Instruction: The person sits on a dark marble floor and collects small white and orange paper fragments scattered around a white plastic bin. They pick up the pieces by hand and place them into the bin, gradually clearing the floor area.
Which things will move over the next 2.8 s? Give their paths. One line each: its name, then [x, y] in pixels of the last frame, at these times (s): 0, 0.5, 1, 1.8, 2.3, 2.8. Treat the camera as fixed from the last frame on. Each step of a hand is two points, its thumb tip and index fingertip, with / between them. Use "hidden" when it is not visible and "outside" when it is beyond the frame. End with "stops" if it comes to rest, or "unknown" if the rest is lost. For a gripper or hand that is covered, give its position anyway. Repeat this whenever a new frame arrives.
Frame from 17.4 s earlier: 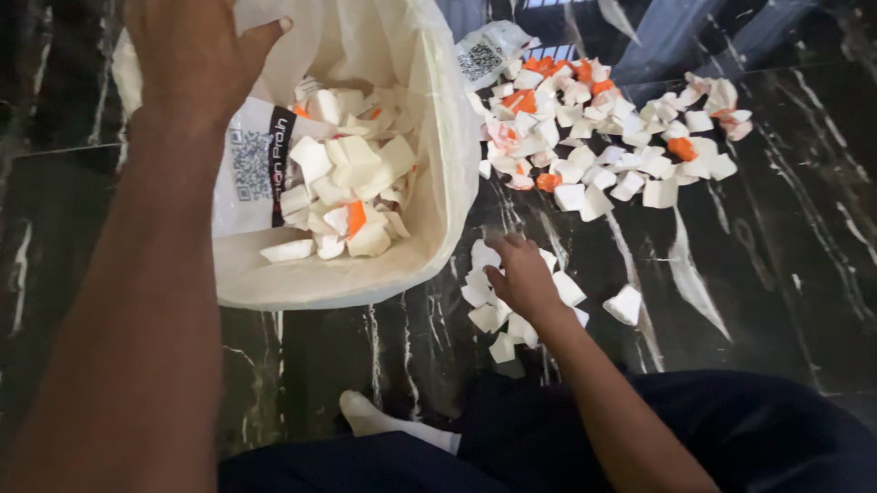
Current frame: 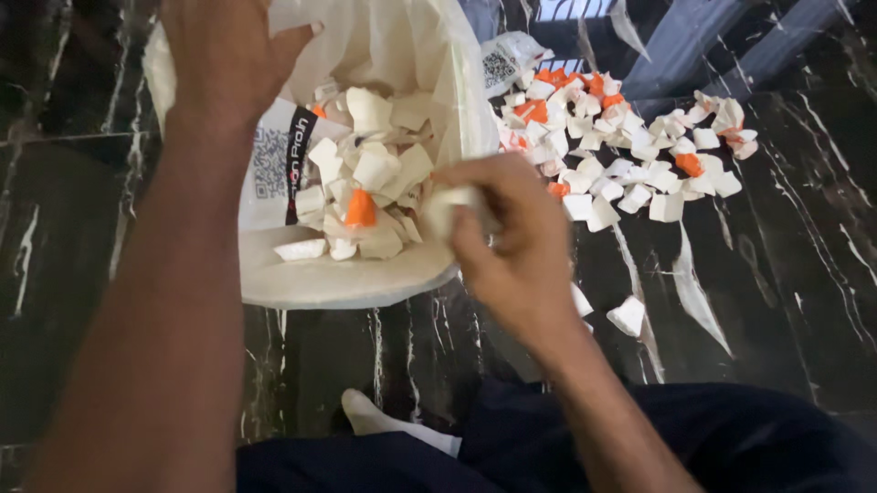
white paper fragment: hidden hidden [541, 270] [541, 228] [396, 141] [396, 141]
right hand: [461, 213]/[448, 174] [530, 217]/[535, 196] [538, 293]/[542, 261] [542, 237]/[542, 229] [501, 135]/[506, 111] [527, 295]/[532, 266]

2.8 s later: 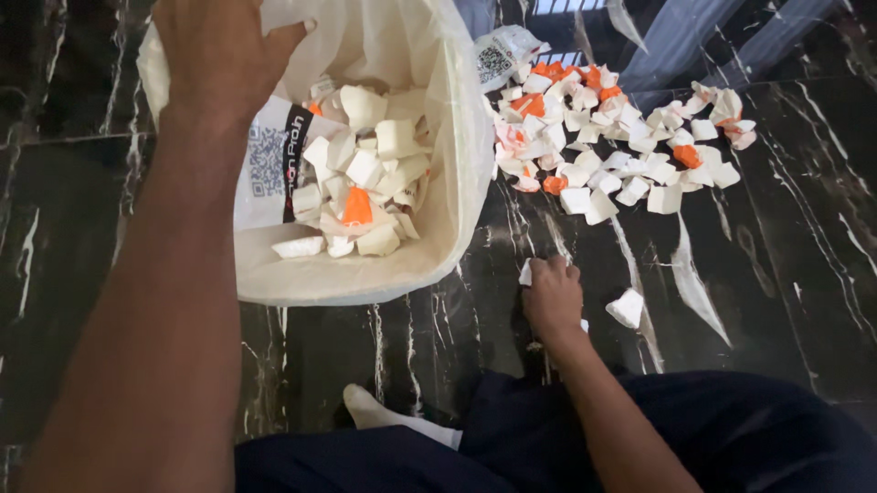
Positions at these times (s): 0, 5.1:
right hand: [527, 293]/[533, 264] [590, 299]/[614, 281]

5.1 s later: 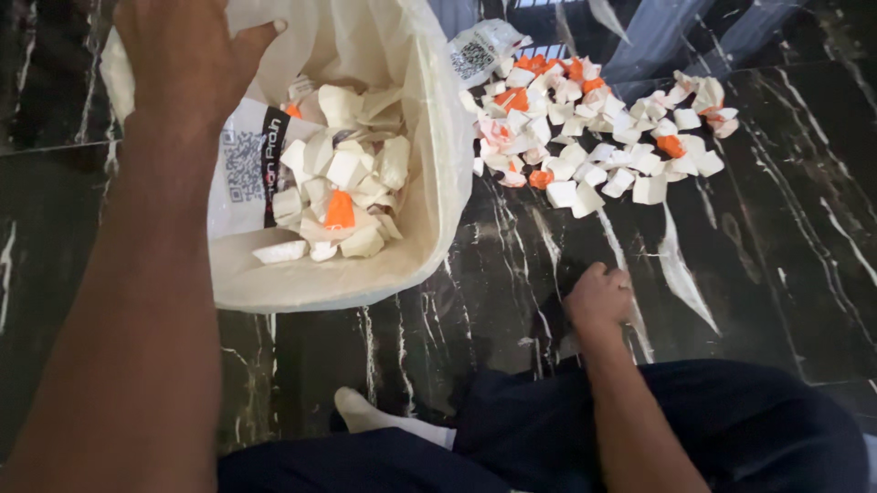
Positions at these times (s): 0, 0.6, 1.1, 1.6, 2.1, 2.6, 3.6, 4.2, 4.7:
white plastic bin with liner: hidden [304, 144] [293, 139] [300, 140] [301, 137] [296, 152] [293, 157] [298, 170] [304, 176]
chunky white paper fragment: [617, 290] [421, 220] [347, 164] stops
white wrapper with QR code: [478, 53] [478, 53] [478, 53] [478, 53] [478, 53] [478, 53] [488, 69] [533, 185] [542, 211]
bunch of white and orange paper fragments: [515, 131] [515, 131] [515, 131] [515, 131] [515, 131] [515, 131] [533, 161] [580, 279] [592, 279]
right hand: [577, 290]/[600, 271] [419, 266]/[415, 173] [415, 230]/[470, 153] [433, 213]/[458, 139] [423, 181]/[454, 115] [402, 162]/[440, 124] [440, 139]/[458, 97] [479, 239]/[496, 201] [451, 247]/[456, 207]

